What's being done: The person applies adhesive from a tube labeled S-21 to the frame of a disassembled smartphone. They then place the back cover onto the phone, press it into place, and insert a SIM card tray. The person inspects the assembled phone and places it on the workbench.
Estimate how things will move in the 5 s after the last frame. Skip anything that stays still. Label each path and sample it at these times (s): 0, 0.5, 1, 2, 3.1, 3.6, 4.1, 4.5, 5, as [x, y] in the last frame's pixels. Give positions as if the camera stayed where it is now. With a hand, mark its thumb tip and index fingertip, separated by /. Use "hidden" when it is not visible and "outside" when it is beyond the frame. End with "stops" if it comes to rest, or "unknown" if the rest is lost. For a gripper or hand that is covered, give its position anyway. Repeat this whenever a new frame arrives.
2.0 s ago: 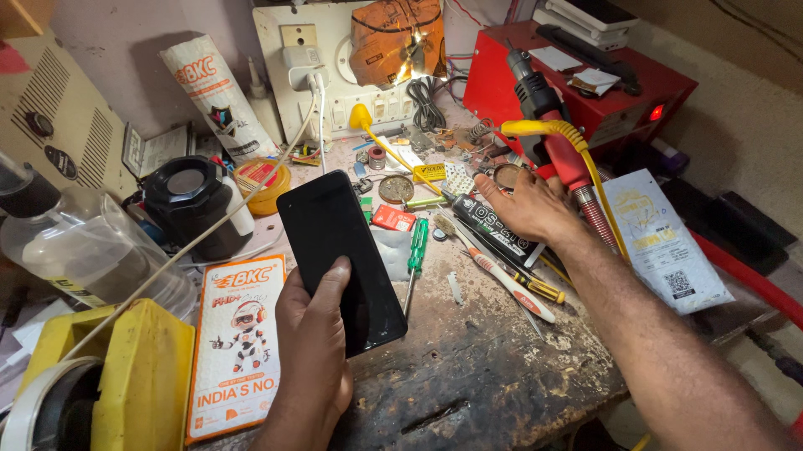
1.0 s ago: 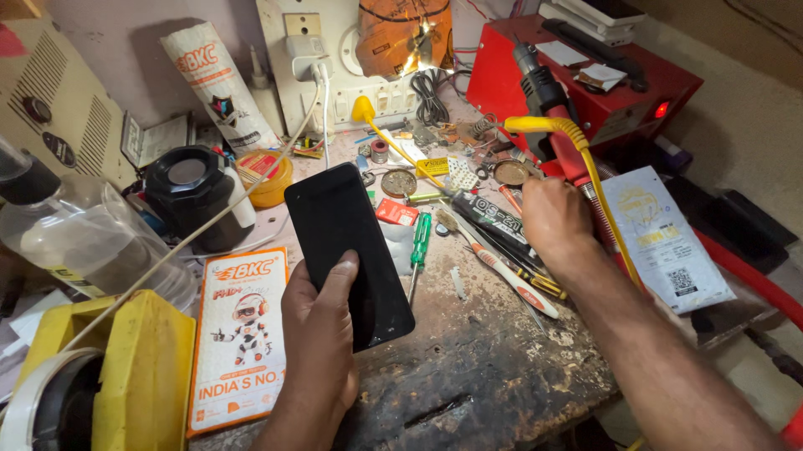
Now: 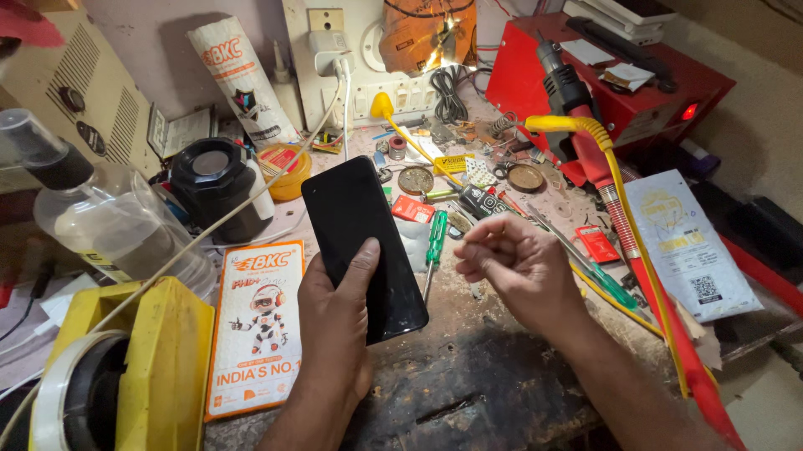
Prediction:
black smartphone: [364, 248] [361, 250] [358, 252] [350, 255] [344, 253] [355, 254] [383, 254] [445, 248] [438, 238]
small black SIM card tray: hidden [452, 260] [444, 274] [401, 285] hidden hidden hidden hidden hidden
left hand: [371, 248]/[366, 230] [370, 243]/[366, 233] [348, 242]/[365, 237] [324, 242]/[363, 243] [317, 242]/[356, 249] [329, 240]/[381, 247] [400, 250]/[380, 246] [396, 247]/[382, 225] [403, 255]/[396, 222]
right hand: [466, 251]/[466, 244] [472, 270]/[466, 250] [456, 286]/[472, 240] [417, 297]/[423, 266] [395, 352]/[393, 269] [387, 353]/[395, 266] [452, 269]/[465, 197] [509, 235]/[508, 213] [480, 290]/[479, 265]

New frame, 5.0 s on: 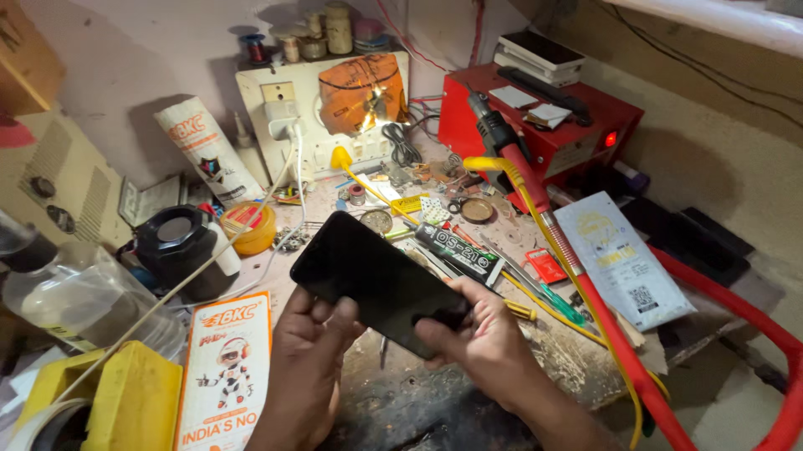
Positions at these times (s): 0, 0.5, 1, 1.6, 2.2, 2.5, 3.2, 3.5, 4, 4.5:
black smartphone: [380, 284] [330, 328] [334, 328] [305, 294] [396, 323] [396, 334] [646, 210] hidden hidden hidden
white packet with gold print and QR code: [620, 261] [616, 263] [740, 203] [378, 335] [429, 311] [434, 320] [704, 214] [663, 226] [639, 233] [639, 233]
orange and white BKC box: [227, 376] [227, 376] [227, 376] [227, 376] [274, 369] [304, 361] [326, 320] [328, 322] [336, 333] [284, 334]
left hand: [346, 304]/[340, 274] [275, 294]/[295, 281] [282, 292]/[299, 276] [315, 304]/[340, 285] [298, 350]/[271, 303] [327, 336]/[255, 285] [323, 302]/[280, 278] [326, 303]/[272, 274] [312, 305]/[297, 288] [257, 318]/[192, 288]
right hand: [424, 330]/[423, 305] [605, 284]/[656, 250] [725, 231]/[762, 209] [385, 344]/[390, 305] [443, 316]/[415, 305] [441, 330]/[419, 299] [708, 225]/[707, 189] [672, 229]/[663, 206] [670, 202]/[687, 180] [372, 350]/[392, 336]

